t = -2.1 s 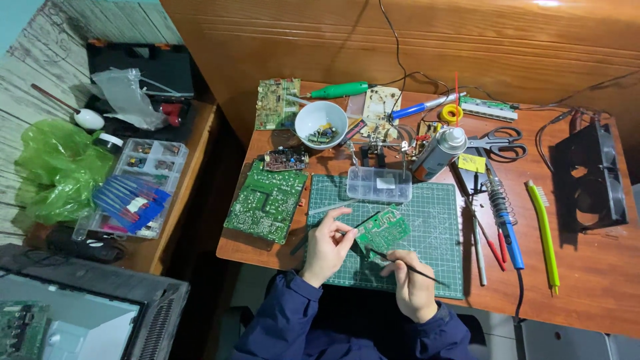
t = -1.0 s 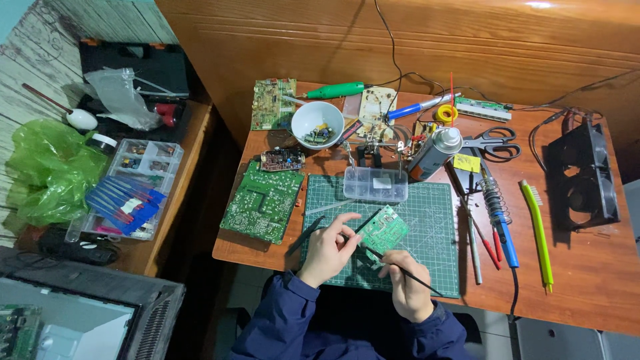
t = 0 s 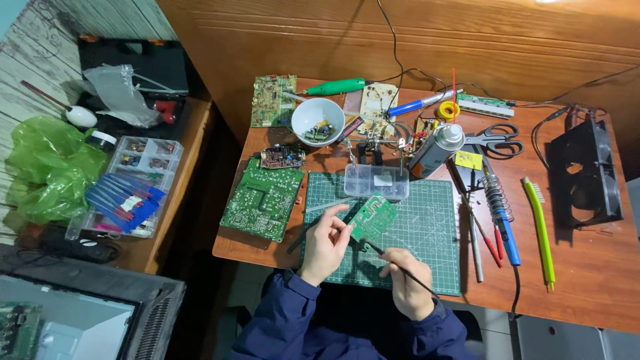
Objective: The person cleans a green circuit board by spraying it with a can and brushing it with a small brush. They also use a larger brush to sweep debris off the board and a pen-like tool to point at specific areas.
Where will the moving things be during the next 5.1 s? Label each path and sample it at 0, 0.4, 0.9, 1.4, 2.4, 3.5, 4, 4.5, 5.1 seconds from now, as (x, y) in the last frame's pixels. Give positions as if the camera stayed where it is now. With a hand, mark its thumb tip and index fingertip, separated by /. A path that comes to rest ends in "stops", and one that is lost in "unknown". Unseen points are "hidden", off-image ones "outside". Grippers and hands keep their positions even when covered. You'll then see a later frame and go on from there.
thin black brush: (401, 268) (402, 266) (398, 264) (406, 266) (401, 266) (410, 263) (384, 254) (397, 258) (403, 266)
left hand: (351, 226)/(348, 208) (350, 226)/(350, 208) (354, 227)/(356, 216) (354, 228)/(356, 216) (354, 228)/(356, 216) (353, 228)/(360, 211) (348, 233)/(359, 234) (350, 223)/(358, 213) (348, 222)/(353, 209)
right hand: (394, 265)/(382, 257) (395, 261)/(383, 258) (396, 261)/(386, 261) (400, 262)/(389, 260) (392, 260)/(381, 255) (402, 258)/(401, 259) (384, 267)/(380, 254) (402, 261)/(385, 249) (405, 268)/(391, 264)

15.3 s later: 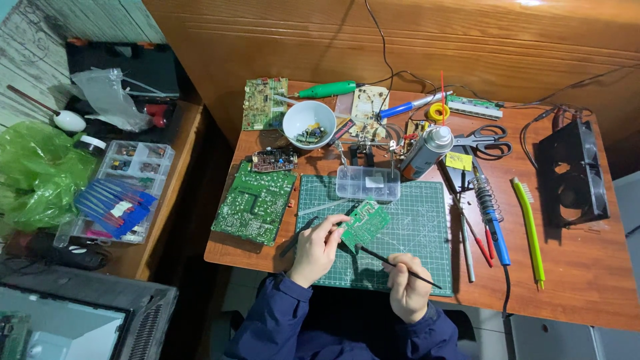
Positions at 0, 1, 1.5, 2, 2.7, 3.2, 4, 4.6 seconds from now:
small green circuit board: (364, 225) (364, 225) (364, 225) (363, 225) (369, 223) (346, 218) (343, 217) (333, 214)
thin black brush: (398, 266) (403, 266) (403, 269) (409, 267) (362, 248) (340, 257) (337, 253) (330, 250)
lime green long-handled brush: (531, 233) (531, 233) (531, 233) (531, 233) (531, 233) (531, 233) (530, 247) (425, 282)
left hand: (339, 229)/(348, 219) (341, 229)/(348, 219) (342, 228)/(346, 219) (343, 230)/(347, 220) (346, 238)/(355, 238) (335, 234)/(335, 248) (329, 232)/(332, 239) (322, 229)/(324, 241)
right hand: (403, 265)/(391, 263) (406, 265)/(393, 262) (407, 269)/(395, 265) (414, 267)/(403, 267) (369, 272)/(359, 254) (411, 290)/(395, 274) (528, 274)/(545, 266) (417, 304)/(425, 297)

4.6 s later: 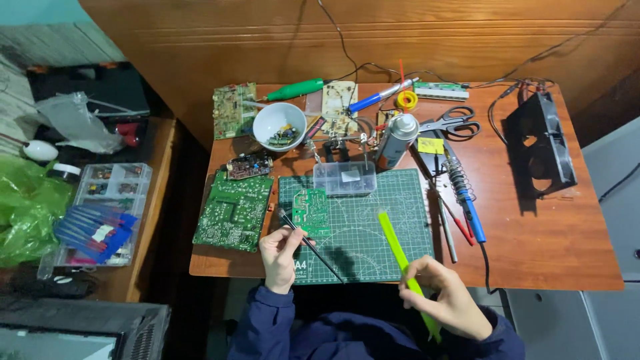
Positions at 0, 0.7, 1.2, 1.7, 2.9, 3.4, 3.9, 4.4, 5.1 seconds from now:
small green circuit board: (311, 213) (299, 209) (302, 212) (299, 212) (301, 218) (320, 222) (319, 222) (314, 221) (299, 219)
thin black brush: (312, 248) (303, 248) (305, 248) (302, 251) (304, 262) (320, 263) (319, 262) (315, 261) (303, 261)
lime green long-handled brush: (406, 268) (370, 296) (388, 255) (369, 259) (400, 232) (411, 226) (409, 223) (406, 229) (384, 277)
left hand: (302, 229)/(306, 240) (289, 231)/(296, 240) (293, 232)/(300, 242) (288, 236)/(295, 245) (289, 245)/(297, 255) (306, 244)/(314, 254) (306, 244)/(313, 252) (301, 244)/(310, 252) (288, 244)/(296, 250)
right hand: (400, 291)/(406, 283) (375, 303)/(368, 288) (396, 268)/(387, 245) (369, 265)/(359, 249) (404, 242)/(397, 225) (417, 232)/(409, 218) (413, 232)/(408, 215) (411, 239)/(404, 222) (388, 284)/(377, 269)

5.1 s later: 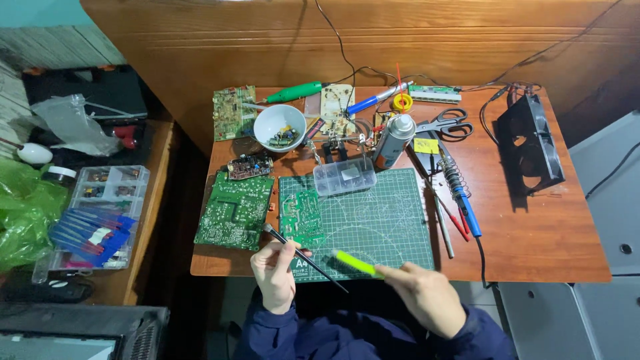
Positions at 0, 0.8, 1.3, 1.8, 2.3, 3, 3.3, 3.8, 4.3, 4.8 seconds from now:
small green circuit board: (301, 218) (315, 219) (319, 221) (319, 220) (320, 220) (315, 220) (314, 220) (312, 218) (312, 219) (299, 218)
thin black brush: (306, 259) (319, 260) (321, 261) (320, 259) (323, 258) (318, 258) (317, 257) (314, 256) (315, 256) (302, 258)
lime green long-handled brush: (385, 275) (413, 227) (423, 240) (407, 253) (392, 236) (418, 207) (412, 203) (403, 228) (397, 232) (381, 262)
small clear plastic box: (344, 177) (344, 177) (344, 177) (344, 177) (344, 177) (344, 177) (344, 174) (330, 180) stops
left hand: (291, 243)/(299, 249) (305, 242)/(313, 250) (307, 242)/(315, 253) (306, 241)/(314, 249) (307, 239)/(316, 248) (303, 239)/(312, 249) (302, 239)/(310, 247) (300, 239)/(309, 247) (300, 239)/(309, 247) (286, 243)/(293, 250)
right hand: (389, 281)/(378, 267) (418, 234)/(411, 221) (432, 248)/(425, 230) (413, 261)/(404, 242) (397, 242)/(387, 226) (432, 233)/(419, 202) (422, 218)/(413, 193) (424, 243)/(401, 222) (416, 244)/(396, 226) (390, 270)/(373, 251)

